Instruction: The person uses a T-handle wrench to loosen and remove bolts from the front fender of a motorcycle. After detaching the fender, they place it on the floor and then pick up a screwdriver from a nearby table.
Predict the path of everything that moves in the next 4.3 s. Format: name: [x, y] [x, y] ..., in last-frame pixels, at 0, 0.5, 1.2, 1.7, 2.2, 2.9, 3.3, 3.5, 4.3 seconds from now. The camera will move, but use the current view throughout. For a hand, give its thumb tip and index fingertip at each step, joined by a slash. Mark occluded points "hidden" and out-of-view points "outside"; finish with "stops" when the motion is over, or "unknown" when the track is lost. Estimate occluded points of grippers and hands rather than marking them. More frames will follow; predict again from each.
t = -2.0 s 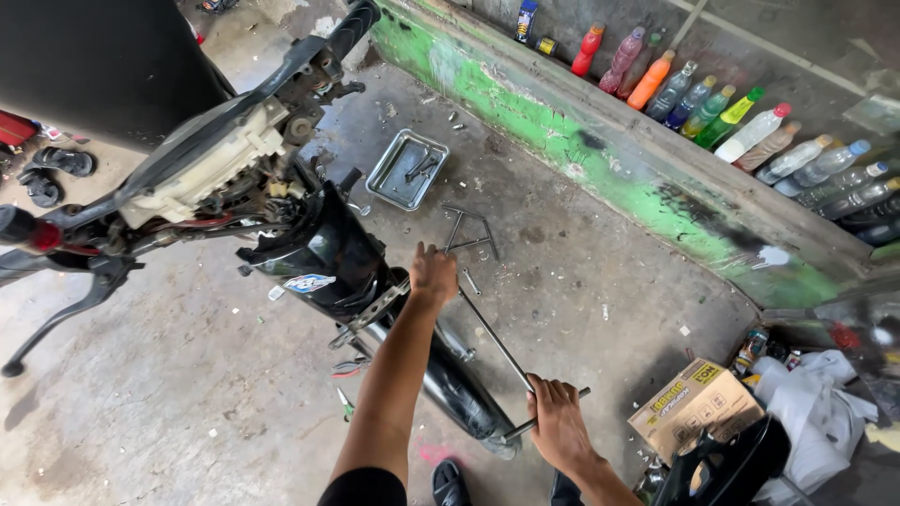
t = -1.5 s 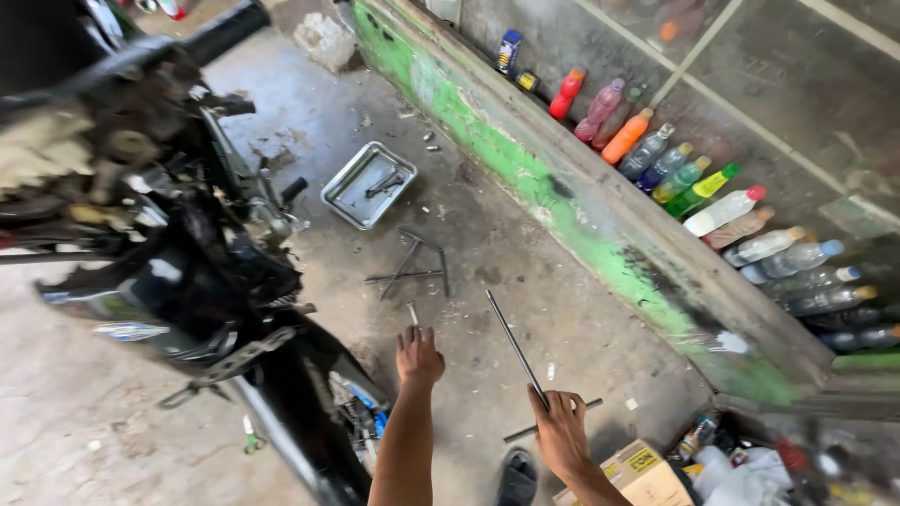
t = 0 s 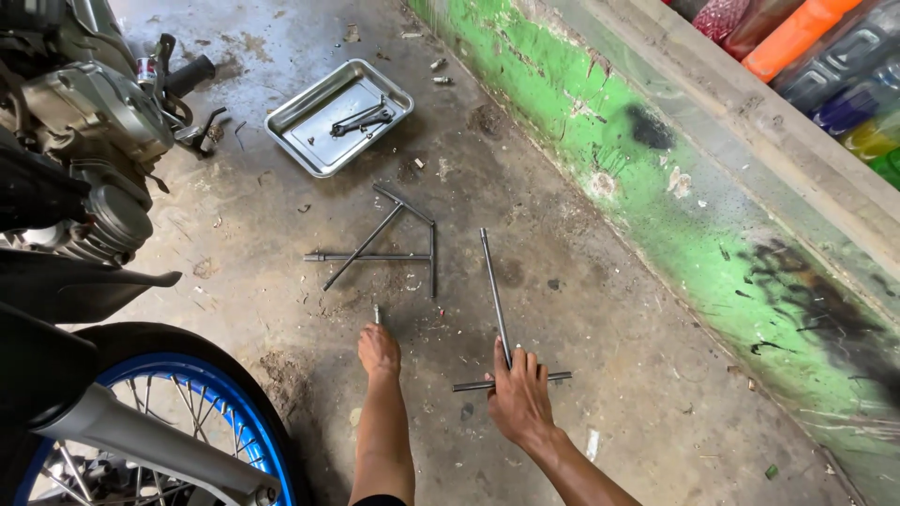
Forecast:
T-handle socket wrench: [498, 309] [464, 349] [328, 346] [264, 433] outside [206, 411] [216, 436] [137, 465] outside
small silver spanner: [377, 316] [378, 323] [279, 265] [200, 281] [203, 300] [206, 322] [243, 290] [273, 296] [89, 271]
left hand: [376, 336]/[375, 336] [380, 355]/[378, 338] [294, 313]/[277, 264] [233, 352]/[196, 294] [165, 505]/[94, 411] [212, 371]/[152, 335] [215, 374]/[187, 337] [138, 473]/[68, 461] outside
right hand: [491, 375]/[500, 339] [476, 417]/[468, 375] [340, 479]/[339, 401] outside [260, 449]/[274, 438] [231, 326]/[260, 334] [231, 311]/[256, 301] [249, 314]/[275, 319] [44, 263]/[61, 285]

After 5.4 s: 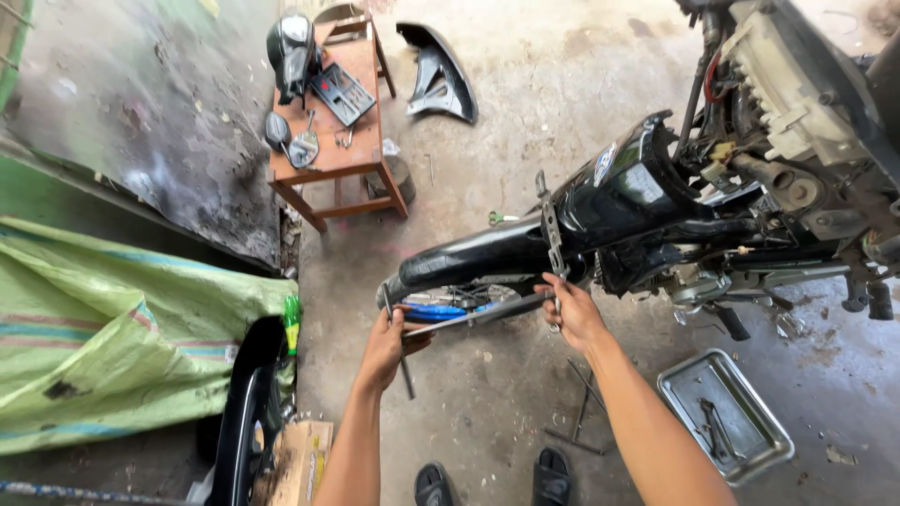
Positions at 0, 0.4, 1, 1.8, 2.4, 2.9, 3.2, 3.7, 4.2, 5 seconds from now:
T-handle socket wrench: [457, 320] [442, 277] [468, 272] [471, 274] [471, 277] [469, 276] [472, 273] [473, 271] [480, 261] [477, 265]
small silver spanner: [557, 305] [581, 289] [593, 290] [576, 287] [603, 279] [593, 293] [578, 296] [586, 298] stops
left hand: [392, 309]/[403, 307] [355, 279]/[366, 276] [384, 270]/[395, 267] [390, 270]/[401, 267] [390, 273]/[402, 269] [392, 269]/[403, 266] [390, 268]/[402, 265] [392, 261]/[404, 258] [418, 235]/[411, 254] [387, 242]/[412, 261]
right hand: [561, 277]/[550, 275] [574, 262]/[571, 246] [569, 262]/[565, 259] [565, 270]/[562, 253] [587, 262]/[576, 255] [576, 273]/[569, 267] [566, 273]/[565, 266] [571, 274]/[570, 270] stops

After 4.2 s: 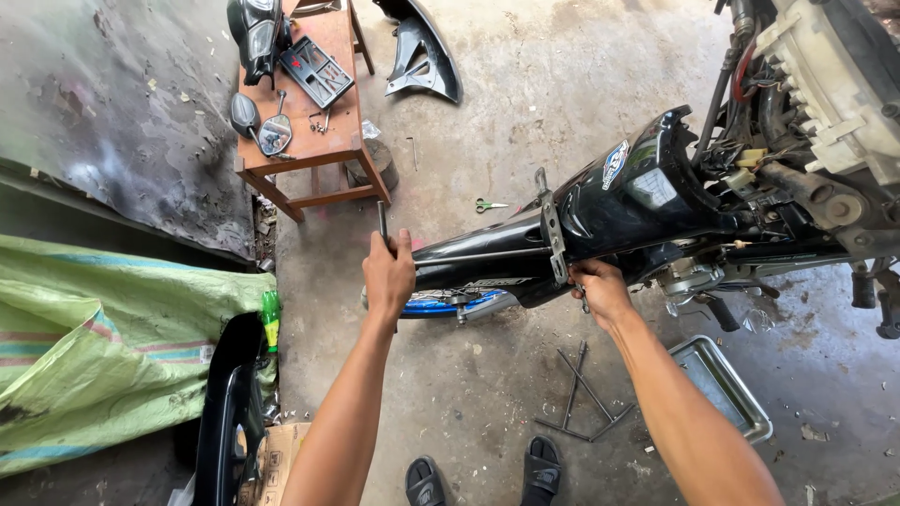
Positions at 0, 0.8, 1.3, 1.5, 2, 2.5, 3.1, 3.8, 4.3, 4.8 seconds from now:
T-handle socket wrench: [471, 259] [468, 263] [465, 253] [471, 250] [476, 239] [483, 243] [477, 249] [476, 253] [470, 255] [481, 250]
left hand: [404, 230]/[397, 251] [369, 238]/[397, 258] [399, 240]/[399, 241] [402, 242]/[408, 248] [413, 232]/[405, 250] [432, 234]/[403, 250] [378, 224]/[398, 237] [384, 233]/[399, 254] [393, 240]/[398, 259] [401, 226]/[422, 227]
right hand: [569, 271]/[567, 266] [570, 274]/[566, 269] [571, 269]/[567, 263] [573, 267]/[568, 261] [580, 259]/[570, 252] [581, 257]/[574, 252] [579, 259]/[572, 255] [580, 264]/[575, 263] [584, 262]/[578, 259] [586, 254]/[577, 256]

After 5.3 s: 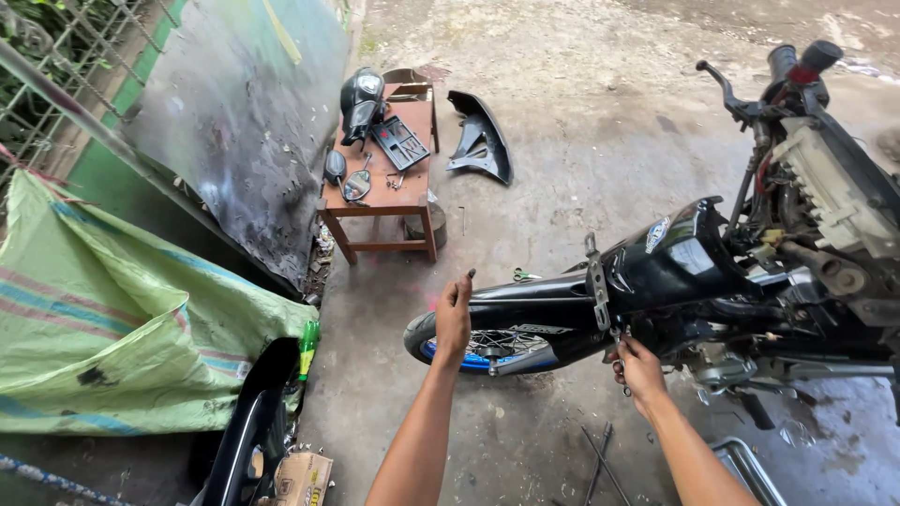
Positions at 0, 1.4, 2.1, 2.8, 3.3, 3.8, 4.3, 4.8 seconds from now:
T-handle socket wrench: [523, 299] outside outside outside [600, 505] outside stops
small silver spanner: [622, 363] outside hidden hidden outside outside outside outside
left hand: [465, 280]/[470, 303] [495, 450]/[491, 438] [517, 357]/[508, 303] [512, 354]/[501, 312] [516, 351]/[494, 327] unknown
right hand: [622, 345]/[614, 337] outside outside unknown

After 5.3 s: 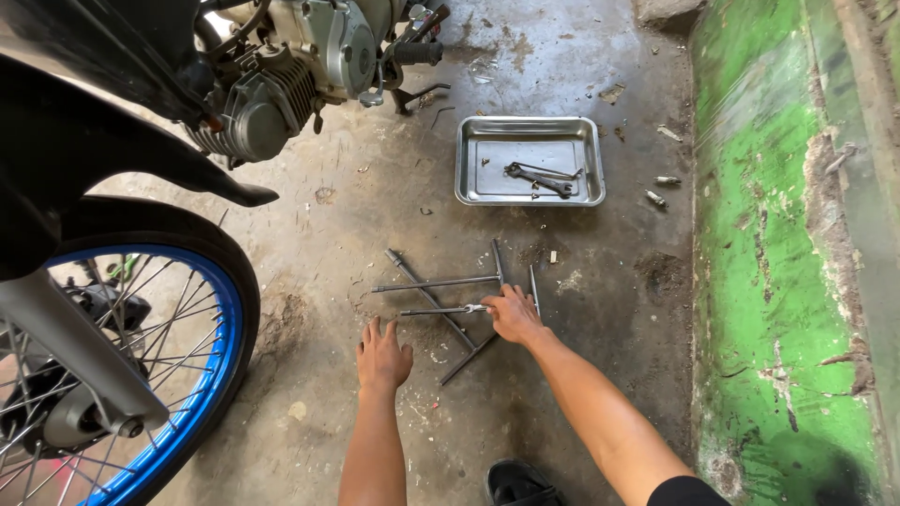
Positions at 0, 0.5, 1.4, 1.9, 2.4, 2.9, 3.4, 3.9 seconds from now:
small silver spanner: [477, 308] [474, 289] hidden hidden hidden hidden hidden hidden
left hand: [406, 348]/[393, 325] [392, 357]/[377, 339] [313, 391]/[287, 368] [256, 441]/[218, 425] [228, 488]/[188, 477] outside outside outside
right hand: [490, 310]/[484, 306] [499, 306]/[488, 289] [321, 312]/[313, 291] [281, 381]/[282, 350] [242, 419]/[241, 386] [243, 474]/[231, 452] outside outside

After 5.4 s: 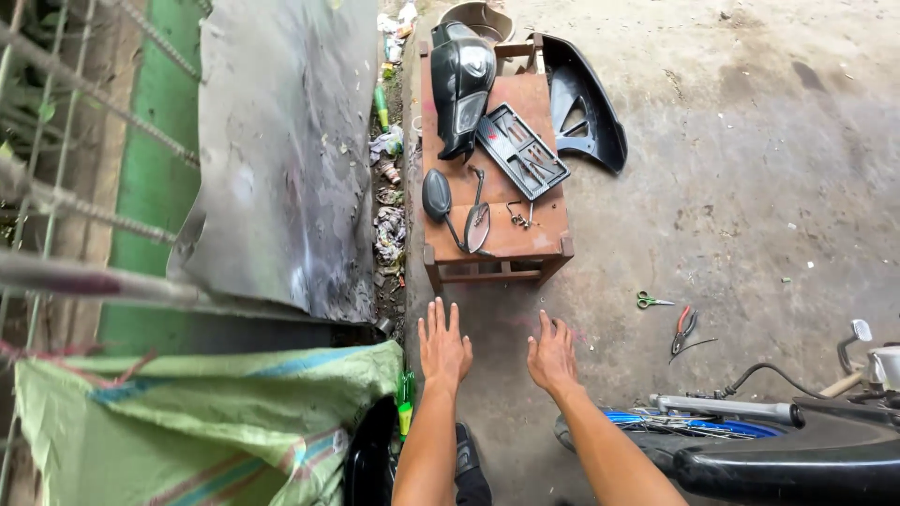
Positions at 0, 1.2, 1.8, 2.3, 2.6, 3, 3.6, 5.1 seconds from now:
black license plate holder: [522, 150] [525, 153] [527, 163] [556, 181] [525, 179] [499, 168] [473, 157] [497, 164]
orange-handled screwdriver: hidden hidden hidden hidden [541, 143] [541, 143] [541, 162] [605, 200]
left hand: [466, 339]/[454, 305] [499, 211]/[495, 178] [498, 209]/[500, 175] [498, 204]/[496, 162] [493, 226]/[498, 160] [468, 226]/[468, 163] [451, 224]/[444, 164] [462, 197]/[488, 147]
right hand: [531, 341]/[541, 312] [551, 206]/[571, 205] [559, 208]/[566, 212] [609, 213]/[613, 211] [584, 196]/[585, 190] [545, 164]/[546, 165] [537, 175]/[551, 156] [636, 215]/[635, 220]

